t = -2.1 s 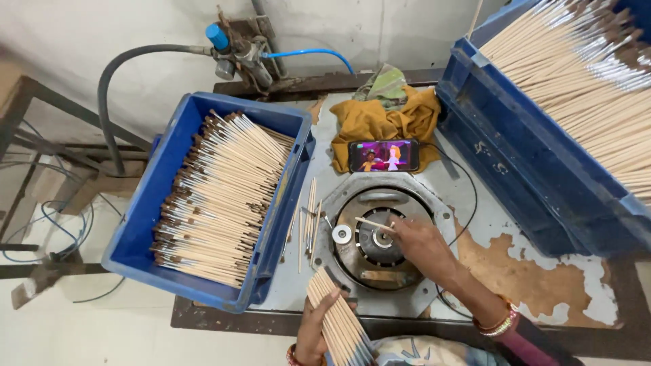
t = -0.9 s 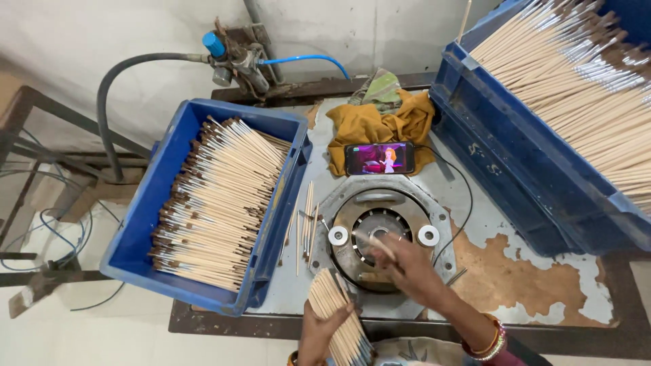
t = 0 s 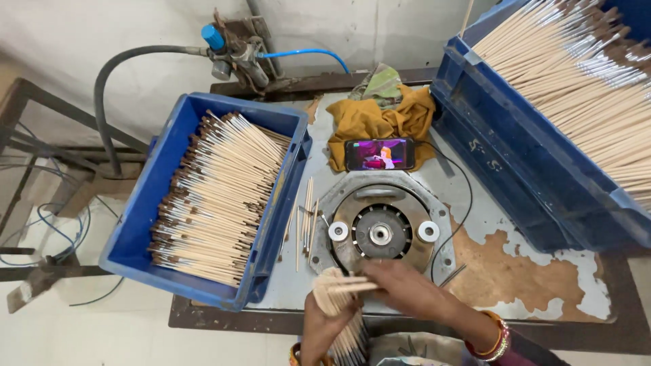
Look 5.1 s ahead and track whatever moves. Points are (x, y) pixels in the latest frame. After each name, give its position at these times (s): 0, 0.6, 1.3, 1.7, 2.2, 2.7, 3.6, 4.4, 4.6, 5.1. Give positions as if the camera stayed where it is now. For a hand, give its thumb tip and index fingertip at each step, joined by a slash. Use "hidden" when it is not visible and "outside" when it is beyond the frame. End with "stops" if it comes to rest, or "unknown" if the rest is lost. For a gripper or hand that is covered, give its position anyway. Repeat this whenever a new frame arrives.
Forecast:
bundle of wooden paintbrushes: (374, 286) (392, 242) (393, 244) (369, 299) (391, 243) (422, 253) (409, 243) (410, 265) (397, 247) (377, 295)
left hand: (357, 310)/(351, 291) (341, 310)/(334, 297) (338, 308)/(333, 298) (360, 319)/(355, 294) (340, 309)/(336, 299) (351, 303)/(342, 292) (349, 305)/(343, 292) (351, 307)/(342, 292) (329, 294)/(330, 293) (359, 314)/(356, 294)
right hand: (379, 282)/(366, 264) (391, 242)/(384, 236) (396, 245)/(387, 233) (374, 298)/(370, 283) (394, 241)/(384, 231) (396, 269)/(393, 260) (401, 261)/(397, 242) (398, 280)/(391, 270) (395, 243)/(389, 231) (379, 295)/(376, 283)

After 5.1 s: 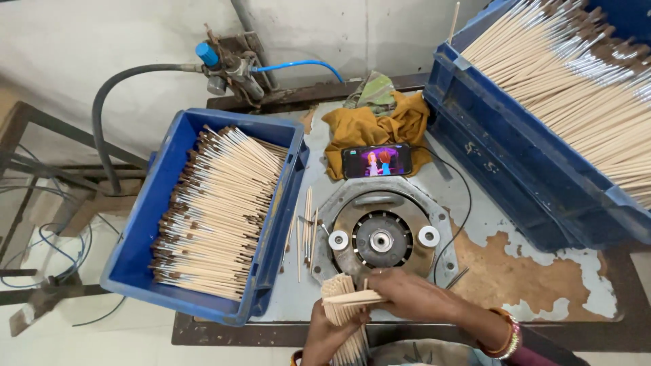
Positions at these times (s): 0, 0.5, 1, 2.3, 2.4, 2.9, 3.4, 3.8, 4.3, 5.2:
bundle of wooden paintbrushes: (347, 321) (340, 327) (343, 321) (338, 325) (338, 328) (333, 325) (350, 324) (354, 326) (338, 320) (336, 328)
bundle of wooden paintbrushes: (376, 297) (389, 250) (421, 245) (392, 246) (386, 273) (393, 251) (387, 292) (393, 287) (402, 248) (397, 249)
left hand: (359, 316)/(355, 296) (342, 313)/(339, 301) (352, 308)/(349, 299) (347, 313)/(335, 299) (355, 315)/(344, 297) (332, 304)/(331, 297) (363, 321)/(357, 300) (372, 330)/(366, 298) (342, 298)/(339, 295) (338, 301)/(338, 296)
right hand: (378, 297)/(375, 285) (390, 246)/(382, 237) (396, 260)/(398, 250) (386, 251)/(380, 241) (379, 270)/(374, 254) (392, 248)/(383, 233) (392, 299)/(372, 280) (380, 306)/(378, 292) (408, 249)/(397, 233) (395, 246)/(393, 239)

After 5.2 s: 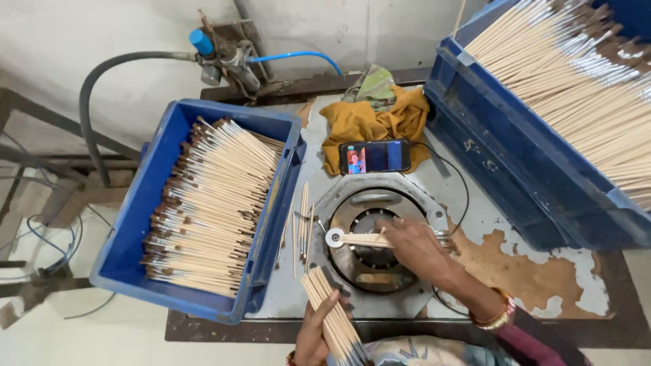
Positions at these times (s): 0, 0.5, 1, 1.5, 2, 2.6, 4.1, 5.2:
bundle of wooden paintbrushes: (333, 319) (340, 319) (335, 318) (342, 311) (336, 315) (338, 314) (338, 307) (353, 320)
bundle of wooden paintbrushes: (395, 241) (380, 275) (390, 240) (399, 273) (392, 239) (399, 240) (418, 246) (386, 297)
left hand: (335, 292)/(335, 288) (355, 311)/(349, 293) (339, 305)/(338, 299) (354, 304)/(352, 290) (346, 307)/(342, 296) (336, 293)/(336, 287) (350, 296)/(347, 290) (372, 312)/(366, 293)
right hand: (392, 238)/(390, 230) (372, 272)/(368, 255) (390, 240)/(381, 227) (379, 287)/(381, 277) (385, 241)/(377, 231) (395, 239)/(384, 221) (390, 260)/(391, 250) (371, 313)/(375, 291)

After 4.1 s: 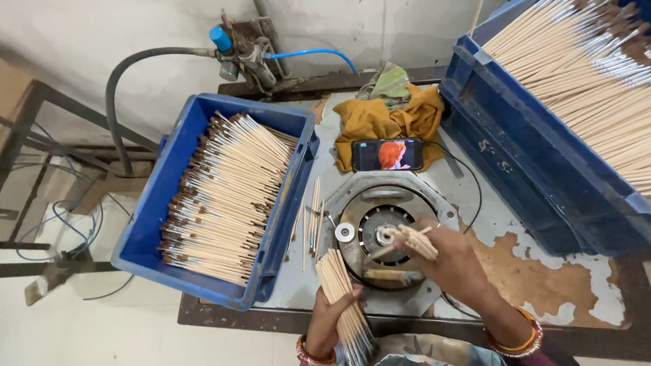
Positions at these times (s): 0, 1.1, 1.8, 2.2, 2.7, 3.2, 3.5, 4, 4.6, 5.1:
bundle of wooden paintbrushes: (344, 305) (359, 319) (343, 321) (354, 313) (363, 323) (362, 326) (349, 322) (348, 328) (347, 329) (299, 305)
bundle of wooden paintbrushes: (425, 248) (392, 297) (409, 251) (421, 254) (409, 265) (410, 275) (413, 304) (638, 187) (646, 154) hidden
left hand: (357, 295)/(354, 290) (377, 312)/(372, 294) (353, 305)/(348, 295) (367, 299)/(367, 289) (378, 313)/(367, 295) (380, 320)/(368, 301) (362, 308)/(355, 294) (355, 312)/(347, 298) (353, 310)/(345, 296) (309, 288)/(299, 270)
right hand: (397, 261)/(399, 251) (377, 311)/(382, 290) (396, 247)/(391, 232) (403, 262)/(404, 250) (386, 267)/(394, 267) (385, 277)/(388, 281) (392, 305)/(390, 298) (632, 201)/(630, 179) (627, 172)/(597, 133) (610, 189)/(611, 158)

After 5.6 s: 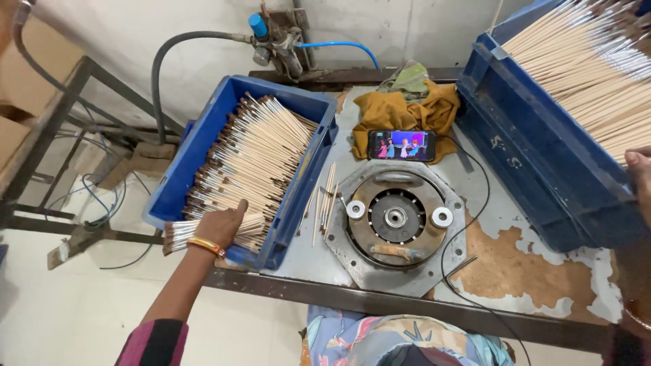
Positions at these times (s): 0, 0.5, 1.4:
bundle of wooden paintbrushes: (212, 232) (227, 198) (245, 184)
left hand: (231, 221)/(240, 203) (240, 206)/(247, 186) (263, 183)/(253, 168)
right hand: (633, 162)/(629, 167) (629, 172)/(621, 182) (623, 173)/(620, 175)

